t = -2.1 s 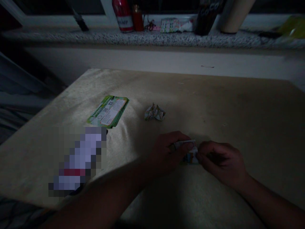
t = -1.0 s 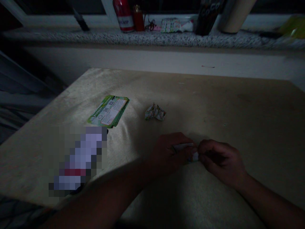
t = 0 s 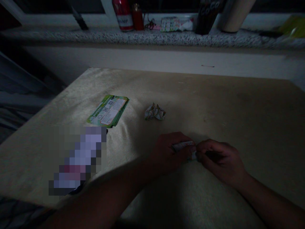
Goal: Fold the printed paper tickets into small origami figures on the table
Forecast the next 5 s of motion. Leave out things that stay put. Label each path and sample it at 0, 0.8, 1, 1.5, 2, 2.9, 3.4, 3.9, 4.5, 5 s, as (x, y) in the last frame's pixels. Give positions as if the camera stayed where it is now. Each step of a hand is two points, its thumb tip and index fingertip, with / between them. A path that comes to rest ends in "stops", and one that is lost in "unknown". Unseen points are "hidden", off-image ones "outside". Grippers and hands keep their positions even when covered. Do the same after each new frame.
partly folded printed paper ticket: (188, 149) (186, 148) (186, 148) (187, 149) (187, 150) (187, 150) (188, 150) (188, 151) (188, 151) (191, 156)
left hand: (196, 149)/(194, 150) (195, 149)/(192, 151) (195, 148)/(192, 150) (196, 151)/(194, 151) (197, 152)/(194, 151) (197, 151)/(194, 154) (195, 149)/(193, 153) (195, 147)/(193, 152) (195, 148)/(192, 152) (194, 150)/(191, 155)

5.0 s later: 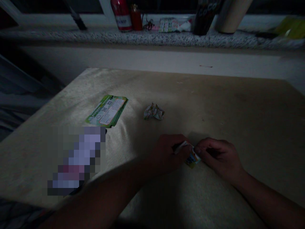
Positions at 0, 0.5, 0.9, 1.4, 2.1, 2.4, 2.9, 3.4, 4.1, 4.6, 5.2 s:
partly folded printed paper ticket: (190, 155) (189, 155) (189, 155) (189, 155) (189, 156) (190, 156) (189, 156) (189, 153) (188, 149) (188, 148) (190, 153)
left hand: (192, 148)/(190, 154) (192, 148)/(189, 155) (193, 146)/(186, 155) (193, 146)/(186, 156) (193, 147)/(189, 153) (194, 148)/(191, 153) (195, 149)/(191, 152) (191, 143)/(188, 148) (191, 139)/(187, 146) (189, 137)/(184, 141) (189, 136)/(183, 141)
right hand: (196, 148)/(199, 156) (194, 149)/(199, 158) (194, 149)/(198, 158) (194, 149)/(197, 157) (194, 150)/(199, 158) (195, 149)/(200, 158) (195, 153)/(198, 160) (197, 149)/(199, 156) (198, 145)/(198, 148) (196, 145)/(197, 147) (200, 158)/(198, 161)

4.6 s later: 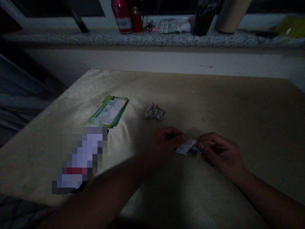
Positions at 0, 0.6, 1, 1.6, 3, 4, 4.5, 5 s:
partly folded printed paper ticket: (189, 148) (190, 153) (188, 152) (195, 149) (197, 152) (194, 151) stops
left hand: (190, 137)/(184, 141) (189, 136)/(183, 141) (190, 139)/(184, 143) (191, 140)/(188, 139) (194, 141)/(188, 148) (190, 136)/(187, 143) (190, 137)/(187, 144) (190, 137)/(188, 141)
right hand: (197, 145)/(197, 147) (201, 158)/(198, 160) (198, 153)/(194, 153) (204, 142)/(201, 145) (203, 146)/(199, 143) (203, 147)/(199, 153) (199, 146)/(199, 154) (199, 147)/(200, 155)

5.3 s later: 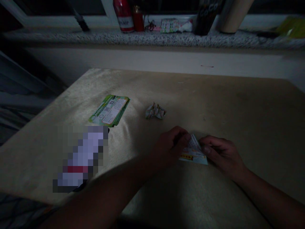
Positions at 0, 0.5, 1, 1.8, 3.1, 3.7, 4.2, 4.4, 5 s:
left hand: (191, 136)/(189, 140) (192, 138)/(189, 144) (191, 137)/(189, 143) (193, 139)/(190, 134) (194, 141)/(191, 139) (195, 143)/(191, 147) stops

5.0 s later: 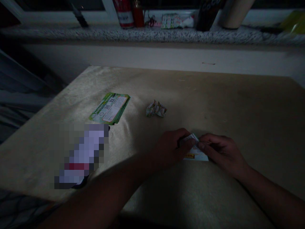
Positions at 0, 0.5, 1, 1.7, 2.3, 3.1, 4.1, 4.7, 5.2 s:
partly folded printed paper ticket: (194, 149) (195, 150) (196, 149) (196, 150) (197, 150) (197, 150) (197, 150) (197, 146) (195, 141)
left hand: (196, 141)/(192, 145) (197, 145)/(191, 145) (198, 143)/(190, 147) (198, 144)/(190, 147) (198, 144)/(189, 148) (198, 146)/(190, 149) (198, 145)/(189, 149) (194, 137)/(188, 138) (190, 136)/(182, 138)
right hand: (197, 144)/(199, 152) (198, 143)/(198, 151) (199, 143)/(199, 151) (198, 144)/(199, 151) (199, 141)/(199, 151) (198, 143)/(198, 151) (198, 143)/(198, 151) (194, 147)/(196, 143) (198, 141)/(202, 129)

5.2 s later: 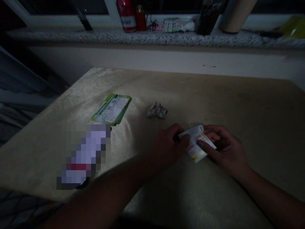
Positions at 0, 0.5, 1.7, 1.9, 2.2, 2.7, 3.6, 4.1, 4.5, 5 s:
partly folded printed paper ticket: (196, 142) (201, 146) (195, 149) (196, 150) (196, 151) (196, 146) (192, 147) (193, 149) (193, 148) (195, 146)
left hand: (191, 137)/(183, 139) (190, 148)/(193, 144) (189, 153)/(192, 151) (189, 157)/(191, 154) (189, 161)/(192, 157) (187, 157)/(187, 160) (183, 151)/(187, 152) (188, 145)/(187, 146) (188, 144)/(185, 145) (187, 143)/(186, 144)
right hand: (199, 142)/(203, 131) (201, 139)/(206, 123) (197, 141)/(195, 135) (198, 141)/(196, 138) (198, 141)/(197, 141) (199, 139)/(197, 139) (198, 146)/(195, 146) (198, 147)/(194, 147) (198, 147)/(195, 148) (193, 151)/(190, 148)

